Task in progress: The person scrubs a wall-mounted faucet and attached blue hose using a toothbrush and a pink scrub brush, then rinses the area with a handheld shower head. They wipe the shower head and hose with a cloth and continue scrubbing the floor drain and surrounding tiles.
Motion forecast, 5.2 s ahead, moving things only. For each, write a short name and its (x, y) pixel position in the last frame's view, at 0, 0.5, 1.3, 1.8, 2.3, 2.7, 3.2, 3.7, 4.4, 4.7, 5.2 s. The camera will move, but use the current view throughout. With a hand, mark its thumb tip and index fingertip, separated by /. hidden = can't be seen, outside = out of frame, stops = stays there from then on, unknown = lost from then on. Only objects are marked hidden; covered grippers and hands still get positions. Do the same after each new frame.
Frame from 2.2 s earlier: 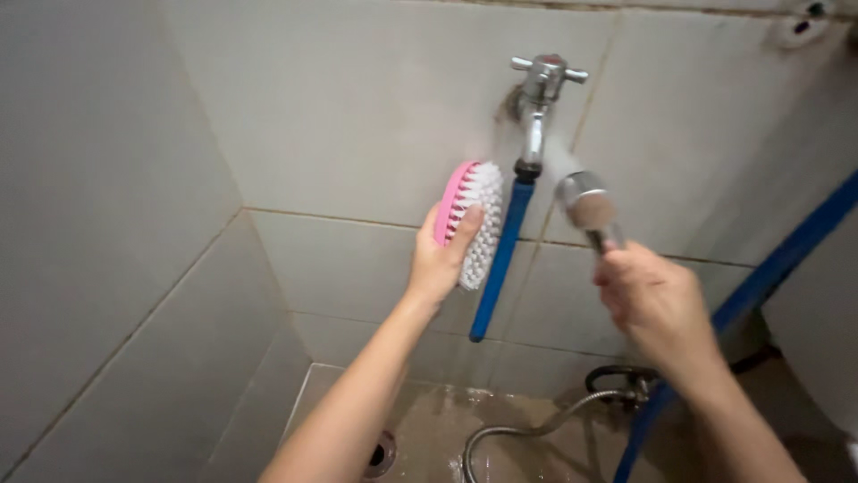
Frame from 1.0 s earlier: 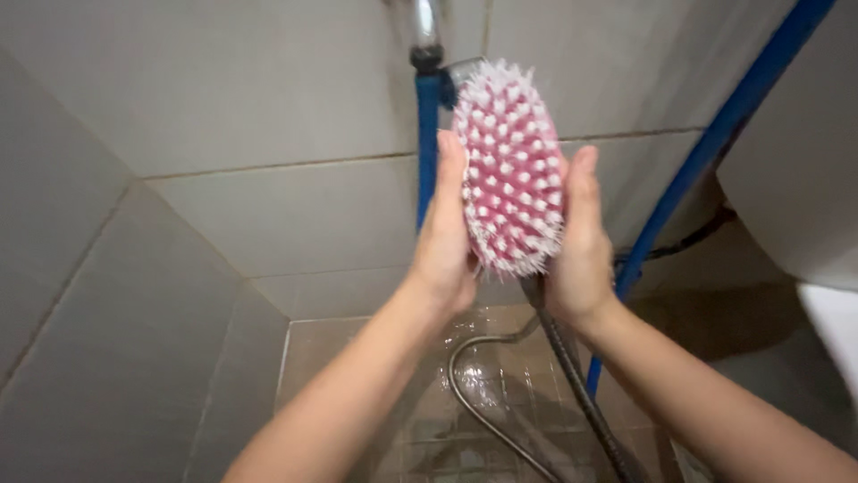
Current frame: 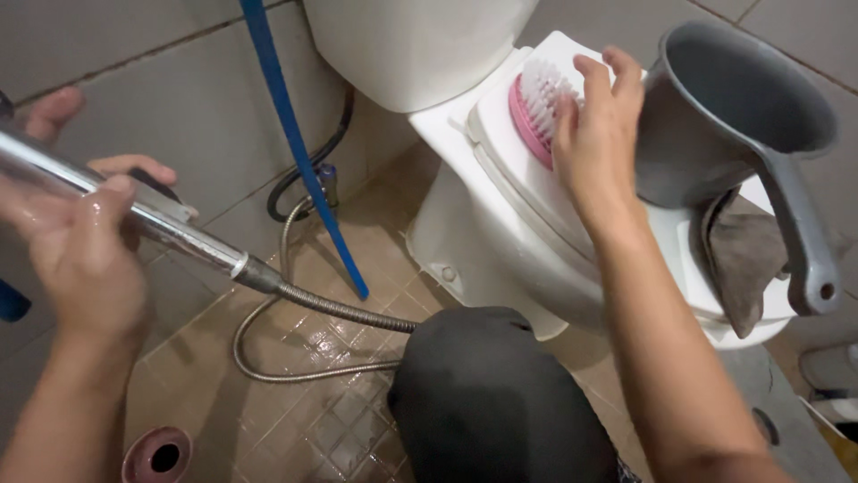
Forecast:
pink scrub brush with white bristles: (542, 110) (556, 93) (556, 93) (556, 93) (556, 93) hidden hidden hidden hidden hidden hidden
chrome handheld shower head with metal hose: (101, 199) (55, 178) (321, 169) (619, 184) (310, 170) outside outside outside (15, 85) outside outside
gray-brown cloth: (741, 258) (741, 258) (699, 240) (770, 261) hidden hidden outside outside outside outside outside
left hand: (120, 207)/(20, 137) (73, 159)/(91, 125) (340, 147)/(372, 165) (659, 207)/(612, 218) (297, 97)/(380, 148) outside outside/(10, 143) outside (2, 129)/outside (6, 150)/outside (16, 153)/(90, 182)
right hand: (570, 98)/(579, 66) (654, 223)/(661, 185) (695, 264)/(707, 224) (744, 286)/(762, 237) unknown

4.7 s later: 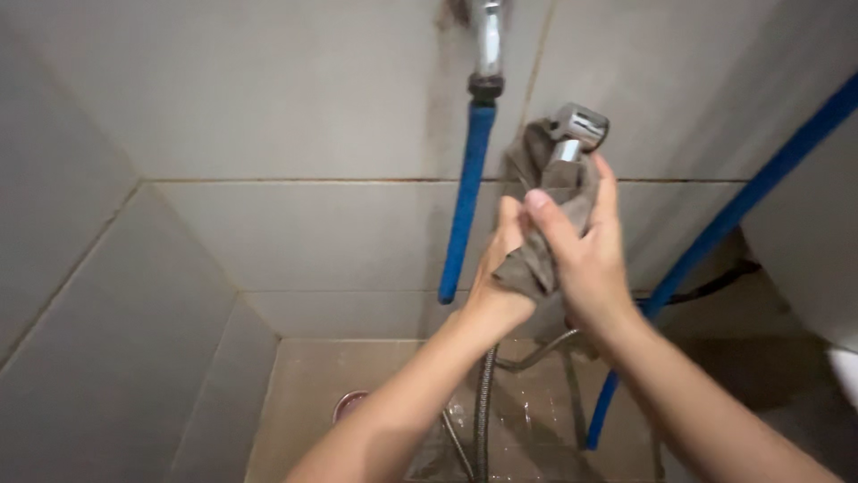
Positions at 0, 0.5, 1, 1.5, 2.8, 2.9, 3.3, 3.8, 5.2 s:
chrome handheld shower head with metal hose: (566, 164) (618, 174) (563, 149) (619, 115) (352, 170) (398, 123) (278, 161) (323, 179) (335, 180)
gray-brown cloth: (547, 208) (615, 161) (542, 190) (572, 177) (420, 325) (436, 287) (408, 334) (431, 358) (406, 396)
left hand: (558, 231)/(529, 221) (565, 236)/(564, 261) (527, 242)/(536, 268) (552, 226)/(563, 267) (300, 66)/(383, 120) (335, 85)/(392, 111) (209, 82)/(287, 134) (283, 98)/(339, 157) (332, 126)/(348, 162)
right hand: (546, 194)/(567, 157) (632, 122)/(608, 122) (540, 186)/(533, 174) (572, 156)/(564, 156) (387, 315)/(394, 252) (399, 280)/(408, 235) (378, 338)/(382, 308) (387, 329)/(385, 318) (390, 358)/(392, 342)

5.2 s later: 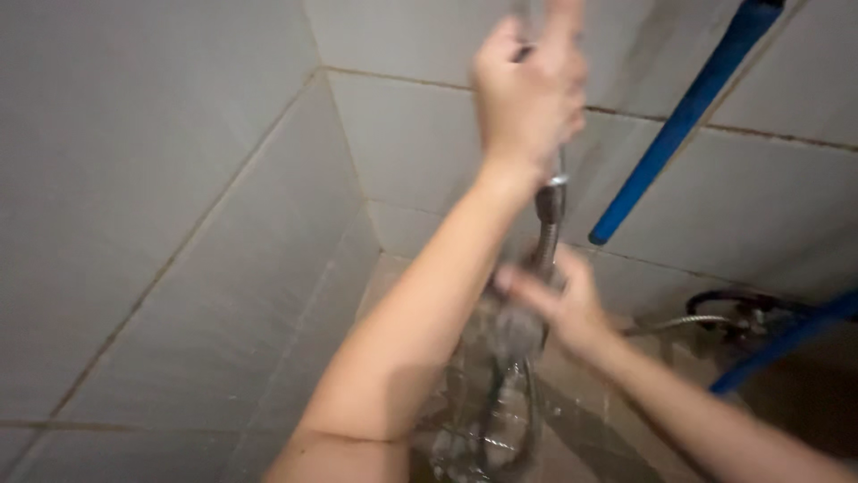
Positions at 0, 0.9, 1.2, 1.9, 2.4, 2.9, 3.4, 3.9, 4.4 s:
chrome handheld shower head with metal hose: (543, 60) (528, 118) (575, 101) (560, 87) outside outside hidden hidden hidden
gray-brown cloth: (516, 319) (499, 383) (519, 315) (493, 379) (514, 290) (624, 178) hidden hidden hidden
left hand: outside/(562, 42) (554, 47)/(553, 93) (621, 53)/(599, 114) (628, 23)/(597, 104) outside outside unknown
right hand: (511, 278)/(514, 265) (474, 352)/(476, 324) (513, 271)/(514, 247) (480, 347)/(483, 319) (497, 252)/(501, 213) (560, 191)/(583, 138) unknown

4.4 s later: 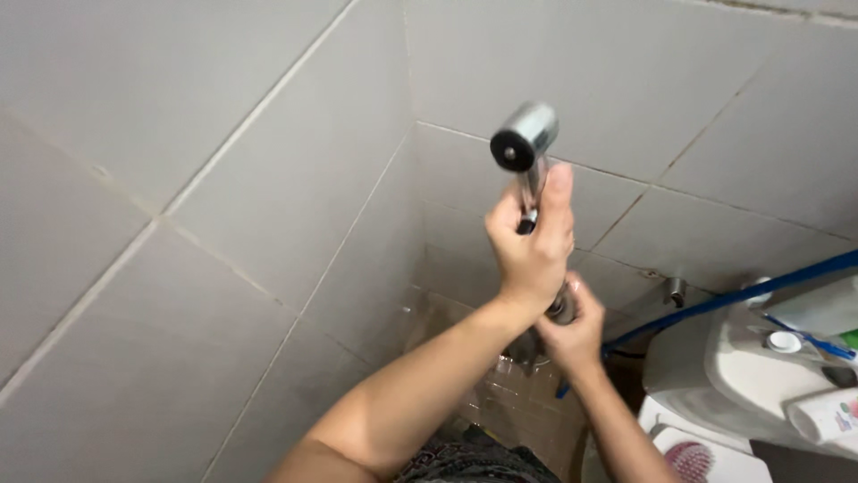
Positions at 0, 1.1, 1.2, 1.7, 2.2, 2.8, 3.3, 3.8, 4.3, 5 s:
chrome handheld shower head with metal hose: (530, 195) (379, 374) (358, 375) (366, 402) (367, 378) hidden hidden (379, 388) (419, 368) (405, 383)
gray-brown cloth: (543, 329) (533, 335) (528, 336) (533, 353) (598, 311) (540, 343) (554, 327) (540, 348) (546, 338) (555, 346)
left hand: (558, 167)/(553, 198) (530, 333)/(497, 322) (528, 337)/(494, 334) (516, 357)/(501, 363) (535, 303)/(518, 285) (551, 304)/(548, 313) (534, 325)/(525, 304) (546, 334)/(531, 327) (537, 341)/(524, 343) (540, 344)/(528, 353)
right hand: (530, 302)/(543, 282) (521, 340)/(524, 315) (521, 341)/(522, 318) (517, 355)/(522, 331) (620, 288)/(582, 279) (515, 367)/(538, 289) (574, 293)/(554, 289) (564, 316)/(546, 322) (562, 305)/(560, 323) (577, 313)/(560, 317)

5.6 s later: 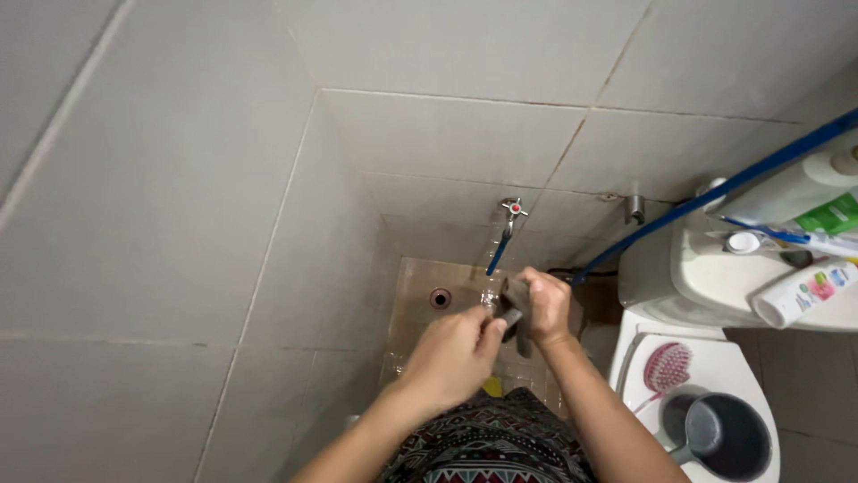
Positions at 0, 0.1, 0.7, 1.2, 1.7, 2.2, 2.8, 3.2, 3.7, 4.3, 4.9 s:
chrome handheld shower head with metal hose: (354, 423) (353, 425) (346, 438) hidden hidden hidden hidden hidden (348, 421) hidden hidden
gray-brown cloth: (517, 311) (517, 307) (531, 312) (530, 313) (505, 314) (512, 301) (521, 310) (539, 312) (537, 311) (536, 308) (538, 316)
left hand: (501, 322)/(488, 333) (501, 317)/(489, 329) (496, 321)/(489, 333) (504, 326)/(494, 336) (499, 320)/(498, 321) (505, 309)/(500, 306) (514, 321)/(512, 318) (517, 320)/(510, 320) (511, 321)/(498, 329) (514, 318)/(501, 326) (498, 330)/(482, 335)
right hand: (533, 279)/(517, 280) (533, 272)/(522, 282) (549, 269)/(531, 277) (553, 272)/(532, 280) (524, 281)/(506, 282) (539, 267)/(515, 271) (549, 280)/(522, 283) (567, 275)/(538, 278) (562, 266)/(539, 272) (558, 265)/(535, 274) (560, 270)/(536, 279)

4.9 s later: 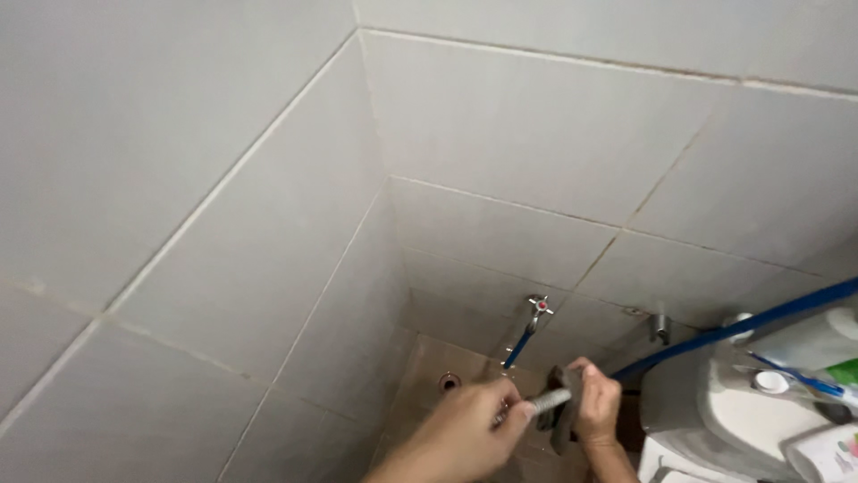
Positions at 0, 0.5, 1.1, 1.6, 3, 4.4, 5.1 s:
gray-brown cloth: (562, 407) (541, 397) (527, 408) (554, 410) (511, 410) (529, 422) (543, 409)
left hand: (531, 410)/(512, 414) (540, 407)/(533, 409) (530, 414)/(514, 422) (531, 419)/(516, 427) (507, 436)/(509, 438) (531, 442)/(519, 444) (540, 437)/(518, 462)
right hand: (588, 363)/(563, 368) (569, 364)/(551, 373) (570, 372)/(548, 376) (575, 366)/(553, 372) (542, 390)/(520, 391) (555, 389)/(531, 389) (580, 380)/(553, 383)

